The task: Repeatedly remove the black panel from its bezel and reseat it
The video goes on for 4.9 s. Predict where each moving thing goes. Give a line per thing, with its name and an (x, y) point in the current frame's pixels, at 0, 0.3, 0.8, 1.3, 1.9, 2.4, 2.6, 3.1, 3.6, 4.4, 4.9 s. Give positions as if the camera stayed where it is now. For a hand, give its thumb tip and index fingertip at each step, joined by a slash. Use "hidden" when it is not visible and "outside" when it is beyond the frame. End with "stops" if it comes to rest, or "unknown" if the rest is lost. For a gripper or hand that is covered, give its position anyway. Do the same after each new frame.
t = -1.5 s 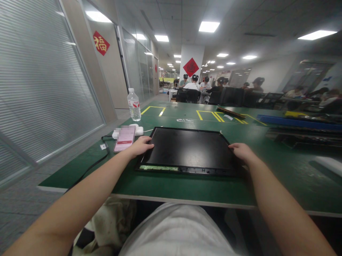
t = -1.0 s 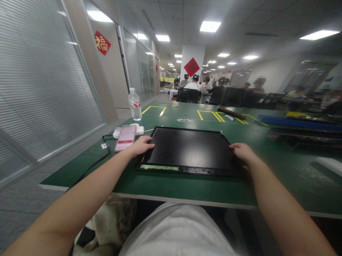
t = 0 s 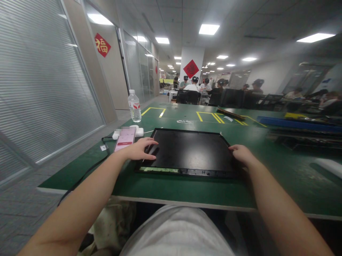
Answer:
left hand: (155, 159)/(158, 145) (152, 164)/(160, 146) (150, 167)/(161, 147) (151, 166)/(162, 148) (154, 158)/(159, 147) (150, 148)/(153, 144) (149, 148)/(153, 145) (148, 147)/(154, 144) (148, 147)/(154, 145) (152, 166)/(162, 148) (153, 165)/(164, 150)

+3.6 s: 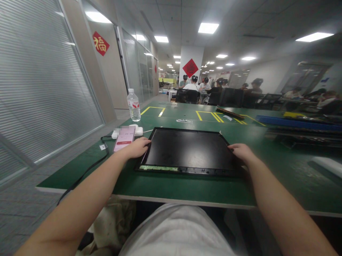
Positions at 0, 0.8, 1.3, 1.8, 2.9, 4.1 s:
left hand: (148, 147)/(153, 144) (152, 165)/(162, 147) (153, 164)/(164, 149) (154, 163)/(163, 151) (150, 143)/(155, 135) (154, 138)/(148, 130)

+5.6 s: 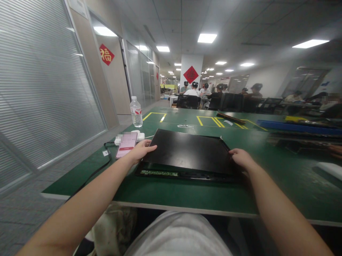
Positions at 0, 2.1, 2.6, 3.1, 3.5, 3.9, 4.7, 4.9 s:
thin black rectangular panel: (190, 150) (227, 132) (251, 138) (254, 141) (252, 142) (247, 140) stops
left hand: (160, 147)/(157, 144) (148, 132)/(156, 135) (160, 149)/(160, 143) (160, 151)/(161, 144) (159, 153)/(160, 147) (159, 156)/(160, 150) stops
right hand: (233, 158)/(227, 154) (257, 140)/(258, 137) (266, 142)/(272, 141) (264, 146)/(271, 145) (259, 148)/(265, 146) (256, 150)/(261, 148) (254, 150)/(258, 145) (255, 150)/(258, 145)

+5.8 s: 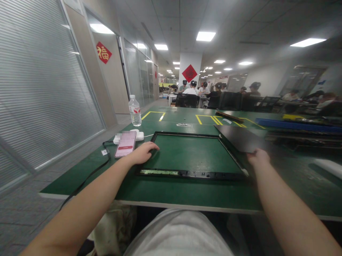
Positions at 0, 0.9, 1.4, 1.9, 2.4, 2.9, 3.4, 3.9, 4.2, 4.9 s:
thin black rectangular panel: (244, 138) (242, 136) (229, 132) (204, 132) (194, 138) (182, 140) (182, 141) (184, 143) (185, 144) (186, 147)
left hand: (147, 154)/(159, 151) (153, 153)/(160, 151) (156, 148)/(159, 144) (148, 131)/(153, 134) (149, 137)/(152, 133) (143, 134)/(146, 129) (146, 136)/(148, 131) (151, 140)/(151, 136) (152, 141)/(152, 137) (157, 145)/(155, 141)
right hand: (253, 148)/(256, 143) (253, 143)/(256, 140) (247, 139)/(250, 136) (248, 137)/(247, 133) (235, 139)/(233, 138) (224, 147)/(217, 145) (226, 147)/(223, 146) (229, 146)/(229, 143) (229, 146)/(230, 144) (231, 147)/(231, 146)

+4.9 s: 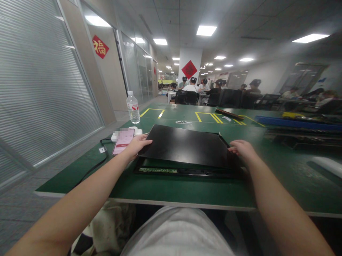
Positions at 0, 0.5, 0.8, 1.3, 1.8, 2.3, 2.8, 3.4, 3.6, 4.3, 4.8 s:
right hand: (230, 145)/(230, 144) (230, 144)/(231, 144) (230, 145)/(231, 144) (230, 145)/(230, 146) (231, 146)/(230, 147) (231, 147)/(229, 147) (231, 147)/(229, 148) (231, 147)/(229, 148) (232, 147)/(230, 147) (231, 153)/(228, 154) (234, 156)/(228, 152)

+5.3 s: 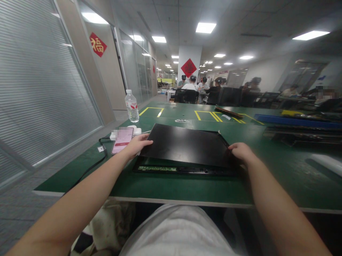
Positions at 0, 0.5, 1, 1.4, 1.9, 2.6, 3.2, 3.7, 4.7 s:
left hand: (155, 143)/(155, 136) (154, 144)/(153, 145) (149, 144)/(152, 144) (151, 145)/(152, 145) (151, 146)/(152, 145) (152, 146)/(152, 146) (155, 156)/(157, 146) (150, 165)/(159, 148) (151, 148)/(154, 141)

